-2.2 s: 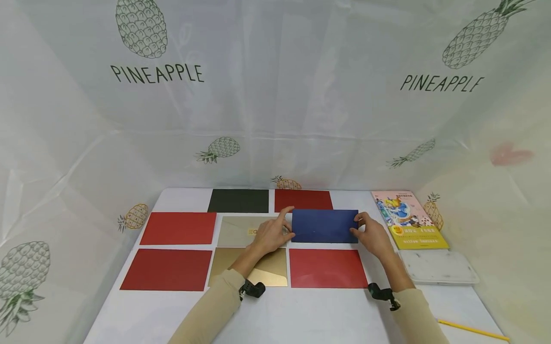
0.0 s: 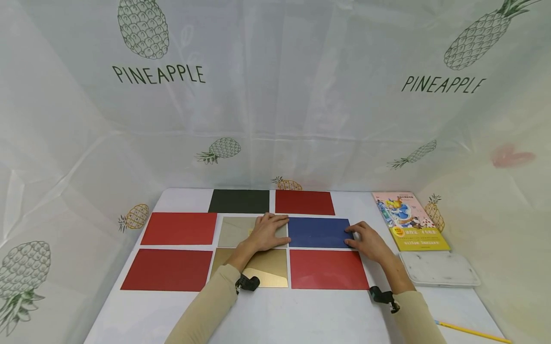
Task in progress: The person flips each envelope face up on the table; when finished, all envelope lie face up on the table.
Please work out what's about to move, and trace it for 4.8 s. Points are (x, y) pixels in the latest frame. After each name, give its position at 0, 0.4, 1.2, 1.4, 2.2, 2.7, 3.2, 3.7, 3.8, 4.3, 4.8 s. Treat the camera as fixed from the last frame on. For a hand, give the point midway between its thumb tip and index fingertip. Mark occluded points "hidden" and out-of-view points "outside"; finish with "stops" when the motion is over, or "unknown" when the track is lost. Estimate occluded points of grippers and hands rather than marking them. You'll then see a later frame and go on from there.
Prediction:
left hand: (292, 231) (291, 231) (280, 214) (279, 210) (279, 207) (277, 205) (280, 204) (282, 202) (282, 201) (279, 201) (277, 199)
right hand: (349, 239) (349, 239) (337, 215) (334, 209) (330, 209) (330, 209) (331, 210) (332, 210) (333, 209) (341, 197) (340, 194)

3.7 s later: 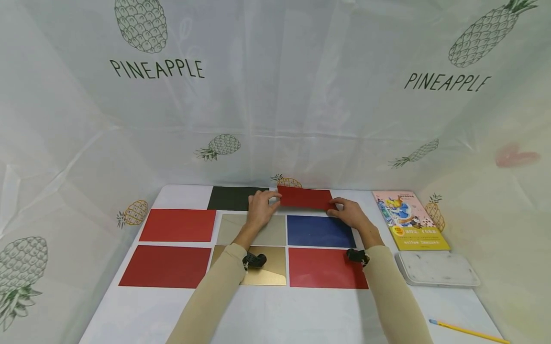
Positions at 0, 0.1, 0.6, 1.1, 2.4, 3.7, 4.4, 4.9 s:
right hand: (332, 208) (333, 208) (341, 196) (341, 192) (333, 201) (331, 207) stops

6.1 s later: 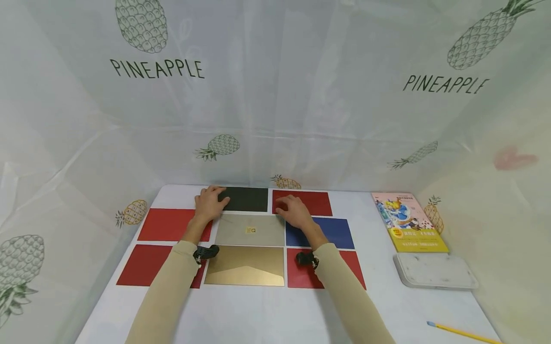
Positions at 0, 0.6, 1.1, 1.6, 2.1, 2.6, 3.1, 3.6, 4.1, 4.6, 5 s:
left hand: (226, 194) (209, 196) (211, 195) (208, 190) (213, 190) (209, 193) (206, 193) (206, 197) (206, 198) stops
right hand: (278, 207) (269, 208) (267, 208) (267, 208) (269, 210) (267, 207) (270, 196) (271, 198) (272, 199) (269, 201) (266, 204)

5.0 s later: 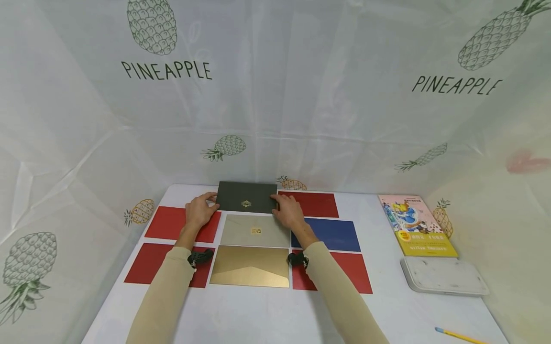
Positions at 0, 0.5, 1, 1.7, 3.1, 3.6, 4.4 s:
left hand: (215, 201) (216, 204) (217, 204) (215, 199) (166, 212) (156, 213) (138, 214)
right hand: (272, 205) (273, 208) (273, 209) (272, 208) (212, 239) stops

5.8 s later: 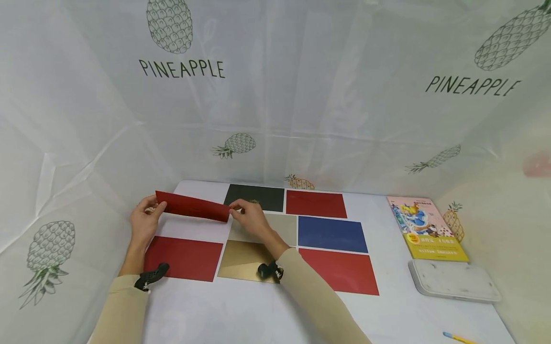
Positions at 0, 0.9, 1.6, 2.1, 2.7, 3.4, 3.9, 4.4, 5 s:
bright red envelope: (193, 206) (198, 214) stops
left hand: (160, 201) (173, 213) (172, 218) (171, 222) (170, 222) (158, 238) (150, 241) (142, 247) (138, 241)
right hand: (228, 211) (229, 214) (228, 218) (226, 224) (226, 224) (209, 272) (209, 278) (209, 276) (207, 273)

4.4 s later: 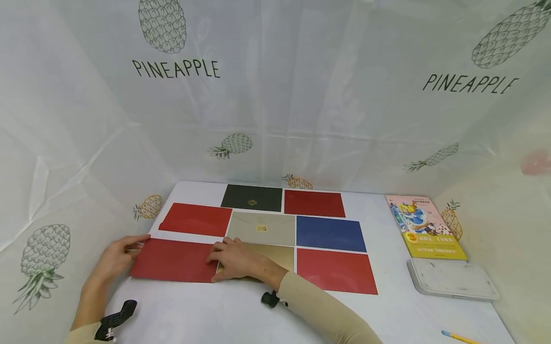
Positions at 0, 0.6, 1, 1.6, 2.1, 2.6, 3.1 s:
dark red envelope: (177, 260) (174, 255) (177, 242) (183, 240) (184, 245) (184, 251) (185, 253)
left hand: (139, 248) (135, 243) (137, 239) (148, 235) (153, 242) (155, 249) (155, 251)
right hand: (207, 277) (204, 274) (207, 249) (212, 237) (213, 241) (213, 245) (216, 248)

